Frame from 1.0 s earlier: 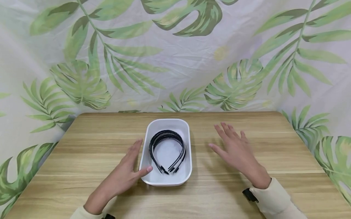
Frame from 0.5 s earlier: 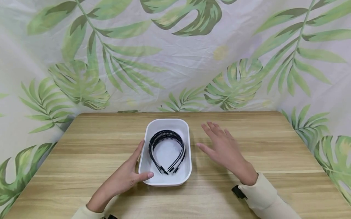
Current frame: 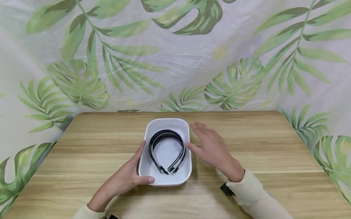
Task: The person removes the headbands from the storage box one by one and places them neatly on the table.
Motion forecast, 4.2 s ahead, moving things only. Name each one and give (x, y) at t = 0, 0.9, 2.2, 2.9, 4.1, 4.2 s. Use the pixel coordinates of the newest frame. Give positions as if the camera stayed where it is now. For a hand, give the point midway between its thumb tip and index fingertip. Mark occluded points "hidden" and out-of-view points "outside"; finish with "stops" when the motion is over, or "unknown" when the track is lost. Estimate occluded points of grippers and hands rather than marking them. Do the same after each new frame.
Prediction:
right hand: (181, 133) (169, 131) (165, 130) stops

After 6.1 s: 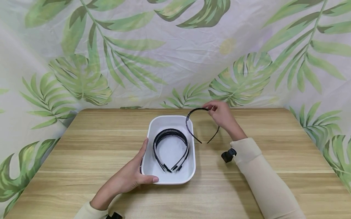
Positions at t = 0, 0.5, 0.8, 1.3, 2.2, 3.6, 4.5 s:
thin black toothed headband: (203, 125) (208, 123) (210, 122) (210, 123) stops
right hand: (199, 109) (204, 108) (206, 108) (206, 110) (204, 113) (204, 113) (197, 113)

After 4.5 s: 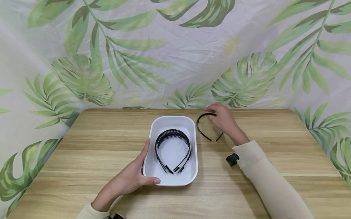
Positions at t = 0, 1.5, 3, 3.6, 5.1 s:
right hand: (200, 113) (184, 126) (167, 131) stops

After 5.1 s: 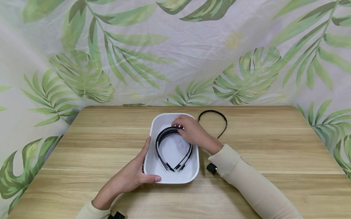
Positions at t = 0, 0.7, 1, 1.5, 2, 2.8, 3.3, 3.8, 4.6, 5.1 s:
black toothed headband: (174, 147) (173, 147) (173, 146) (175, 145) (177, 144) (186, 138) (200, 131) (218, 124) (236, 124) (242, 125)
right hand: (169, 128) (168, 127) (169, 126) (170, 125) (172, 123) (181, 118) (195, 113) (212, 108) (228, 108) (235, 109)

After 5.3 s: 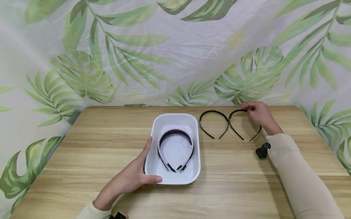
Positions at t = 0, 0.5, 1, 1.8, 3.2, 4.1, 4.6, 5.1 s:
right hand: (238, 109) (239, 111) (238, 112) (239, 112) (223, 111) (208, 117) (196, 122) (186, 128)

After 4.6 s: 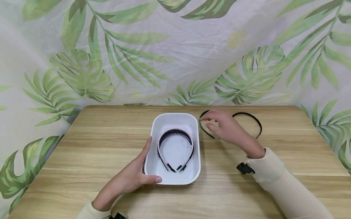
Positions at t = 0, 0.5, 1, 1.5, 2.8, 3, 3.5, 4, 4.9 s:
right hand: (197, 122) (186, 127) (177, 133) (172, 132) (171, 129) stops

